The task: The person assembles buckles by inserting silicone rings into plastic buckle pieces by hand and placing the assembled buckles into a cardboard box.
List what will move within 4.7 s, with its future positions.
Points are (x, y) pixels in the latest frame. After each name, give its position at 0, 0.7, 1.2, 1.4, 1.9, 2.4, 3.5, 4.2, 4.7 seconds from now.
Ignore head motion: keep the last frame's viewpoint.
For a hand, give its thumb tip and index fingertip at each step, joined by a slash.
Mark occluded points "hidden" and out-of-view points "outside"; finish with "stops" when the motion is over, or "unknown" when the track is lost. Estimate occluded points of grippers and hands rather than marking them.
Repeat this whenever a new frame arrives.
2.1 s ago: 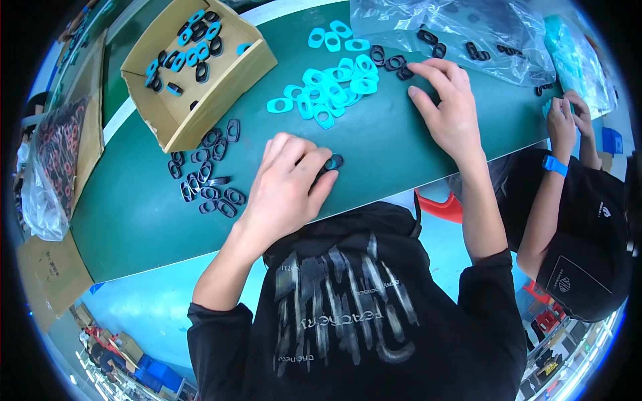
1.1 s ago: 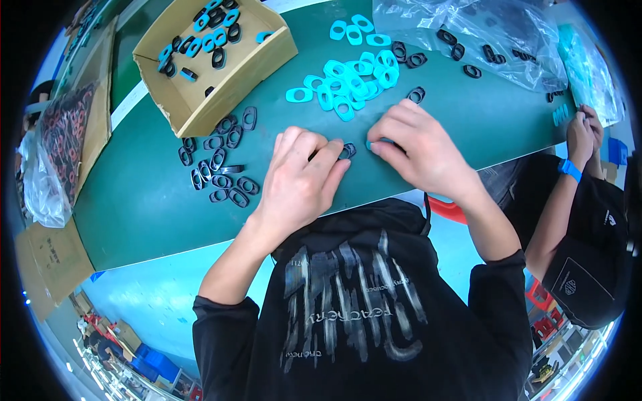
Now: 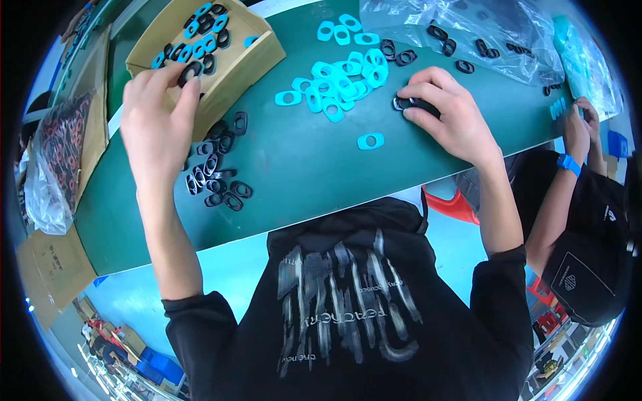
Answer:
black buckle with teal ring: (190, 73) (194, 87) (194, 87) (194, 87) hidden hidden hidden hidden hidden
black plastic buckle piece: (404, 102) (370, 144) (364, 139) (238, 79) (203, 84) (203, 84) (203, 84) hidden hidden
teal silicone ring: (370, 141) (368, 144) (361, 142) (229, 89) hidden hidden hidden hidden hidden
black plastic buckle piece: (240, 122) (240, 122) (245, 118) (253, 128) (275, 152) (286, 152) (322, 149) hidden hidden
teal silicone ring: (288, 97) (288, 97) (288, 97) (288, 97) (304, 148) (322, 147) hidden hidden hidden
teal silicone ring: hidden (303, 84) (303, 84) (303, 84) (303, 84) (300, 84) (387, 142) (366, 153) (350, 162)
black plastic buckle piece: (225, 173) (225, 173) (225, 173) (225, 173) (225, 173) (225, 173) (225, 173) (225, 173) (238, 138)
left hand: (200, 85)/(188, 70) (247, 148)/(241, 134) (255, 138)/(241, 111) (273, 150)/(270, 130) (268, 154)/(271, 139) (307, 162)/(307, 146) (310, 159)/(320, 142) (175, 110)/(168, 95) (243, 151)/(233, 140)
right hand: (413, 113)/(404, 95) (381, 154)/(373, 136) (368, 148)/(361, 123) (258, 89)/(246, 52) (309, 147)/(303, 139) (306, 83)/(302, 73) (393, 158)/(392, 136) (266, 147)/(259, 126) (368, 147)/(361, 126)

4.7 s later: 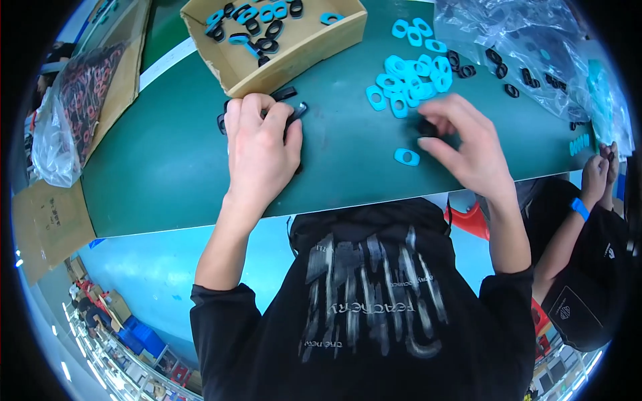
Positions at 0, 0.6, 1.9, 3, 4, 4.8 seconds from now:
black plastic buckle piece: (427, 127) (444, 147) (443, 141) (442, 142) (402, 159) (417, 151)
black plastic buckle piece: (298, 111) (406, 132) (374, 104) (364, 109) hidden hidden
teal silicone ring: (376, 97) (376, 97) (379, 106) (370, 111) hidden hidden
teal silicone ring: (398, 104) (398, 104) (398, 104) (398, 104) (398, 104) (397, 136)
left hand: (295, 127)/(288, 113) (367, 146)/(371, 129) (360, 109)/(379, 95) (353, 116)/(367, 102) (306, 91)/(313, 73) (375, 145)/(375, 131)
right hand: (424, 146)/(423, 125) (448, 158)/(445, 139) (440, 152)/(444, 131) (440, 153)/(443, 134) (405, 173)/(408, 154) (409, 163)/(418, 148)

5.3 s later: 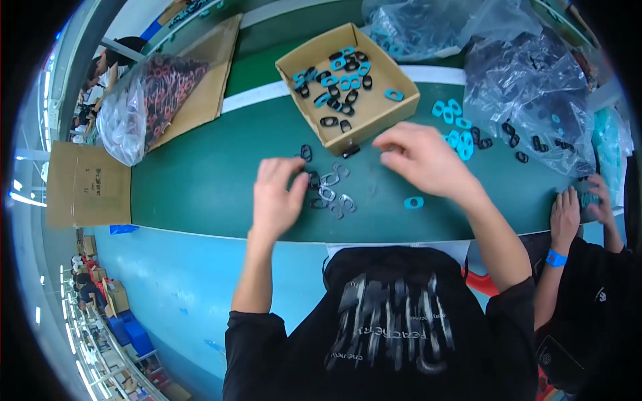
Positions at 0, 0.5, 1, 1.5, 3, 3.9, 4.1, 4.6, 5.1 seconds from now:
teal silicone ring: (413, 203) (413, 203) (413, 203) (413, 203) (422, 203) (412, 172) hidden hidden hidden
black plastic buckle piece: hidden (302, 157) (390, 191) (391, 199) (409, 207) (398, 175) hidden hidden hidden
black plastic buckle piece: (350, 151) (368, 148) (383, 145) (458, 195) (460, 213) (451, 214) (450, 216) (474, 195) (405, 195)
teal silicone ring: hidden hidden hidden (426, 164) (426, 164) (426, 164) (426, 164) (401, 198) (405, 201)
left hand: (310, 180)/(309, 168) (310, 159)/(305, 148) (388, 209)/(390, 195) (387, 210)/(394, 191) (404, 216)/(412, 201) (387, 182)/(392, 169) (364, 117)/(371, 98) (391, 205)/(396, 190) (389, 210)/(394, 199)
right hand: (383, 156)/(373, 137) (372, 173)/(377, 166) (383, 157)/(395, 143) (463, 208)/(460, 191) (448, 228)/(451, 213) (444, 227)/(447, 209) (441, 226)/(442, 206) (461, 214)/(457, 197) (428, 193)/(424, 171)

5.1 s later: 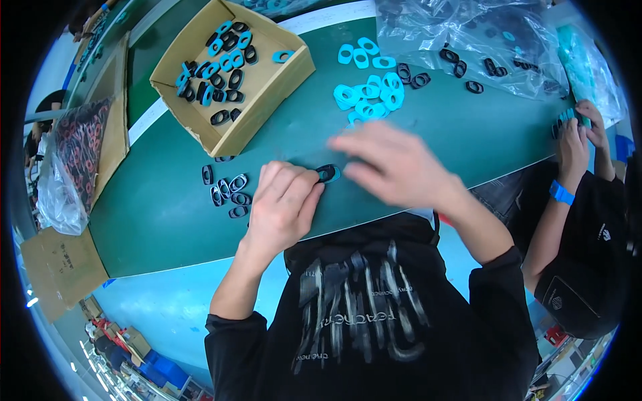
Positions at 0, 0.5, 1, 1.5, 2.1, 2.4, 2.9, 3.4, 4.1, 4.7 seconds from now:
black plastic buckle piece: (325, 172) (332, 174) (338, 174) (317, 164) hidden hidden hidden hidden hidden hidden
teal silicone ring: (334, 173) (338, 173) (341, 175) (321, 164) hidden hidden hidden hidden hidden hidden
black plastic buckle piece: (420, 80) (424, 129) (420, 152) (347, 141) (327, 178) (328, 179) (375, 175) (350, 188) (330, 182) hidden
teal silicone ring: (349, 136) (349, 136) (349, 136) (338, 157) (325, 181) (325, 182) (332, 176) (333, 172) (336, 179) hidden
teal silicone ring: hidden hidden hidden hidden (373, 115) (373, 115) (373, 115) (373, 115) (376, 168) (372, 167)
left hand: (318, 189)/(317, 177) (326, 187)/(330, 167) (333, 185)/(338, 168) (308, 172)/(307, 155) (275, 153)/(274, 143) (276, 170)/(272, 161) (325, 191)/(327, 167) (341, 209)/(343, 180) (331, 190)/(327, 174) (331, 189)/(326, 177)
right hand: (357, 158)/(342, 135) (421, 134)/(417, 116) (424, 167)/(418, 150) (359, 147)/(351, 136) (342, 183)/(328, 172) (341, 186)/(325, 173) (380, 188)/(372, 156) (356, 171)/(350, 143) (381, 179)/(386, 165) (404, 82)/(410, 71)

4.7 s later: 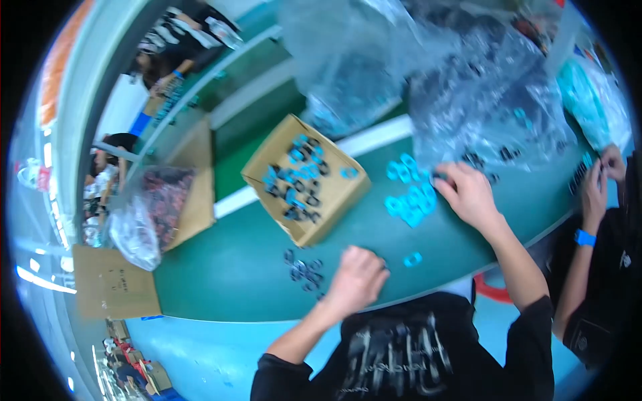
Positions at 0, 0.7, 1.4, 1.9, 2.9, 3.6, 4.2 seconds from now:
teal silicone ring: (412, 260) (412, 260) (414, 258) (414, 258) (371, 245) hidden hidden
black plastic buckle piece: (438, 177) (452, 207) (442, 237) (430, 253) (374, 243) hidden hidden
black plastic buckle piece: (339, 283) (339, 283) (339, 283) (345, 286) (355, 265) (351, 270) (372, 268)
left hand: (384, 274)/(380, 265) (312, 219)/(307, 208) (408, 270)/(410, 251) (342, 294)/(347, 277) (358, 276)/(363, 264) (364, 279)/(368, 263) (373, 274)/(373, 259)
right hand: (437, 186)/(441, 175) (468, 197)/(462, 185) (445, 250)/(439, 227) (435, 262)/(431, 247) (379, 248)/(372, 227) (397, 268)/(384, 253) (397, 265)/(387, 252)

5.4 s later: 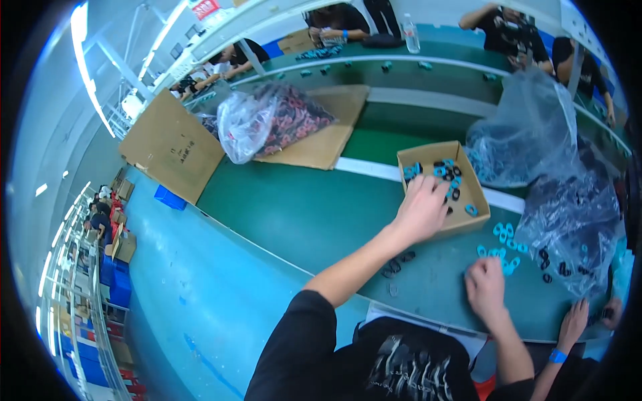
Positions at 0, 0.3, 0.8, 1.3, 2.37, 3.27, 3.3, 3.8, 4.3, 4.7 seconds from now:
black plastic buckle piece: hidden hidden hidden hidden (431, 286) (458, 272) (458, 272) (445, 267) (454, 273) (442, 270)
black plastic buckle piece: hidden hidden (422, 249) (476, 308) hidden (476, 303) stops
left hand: (443, 210)/(446, 193) (393, 275)/(395, 261) (409, 278)/(409, 268) (428, 299)/(440, 290) (423, 294)/(428, 286) (438, 287)/(444, 270) (442, 284)/(447, 267) (444, 274)/(447, 260) (450, 275)/(451, 268) (440, 278)/(447, 267)
right hand: (471, 280)/(474, 274) (457, 294)/(460, 277) (428, 261)/(425, 252) (476, 309)/(478, 302) (457, 294)/(461, 281) (480, 298)/(485, 284) (480, 298)/(485, 284) (480, 309)/(484, 293) (473, 250)/(476, 242) (474, 259)/(474, 249)

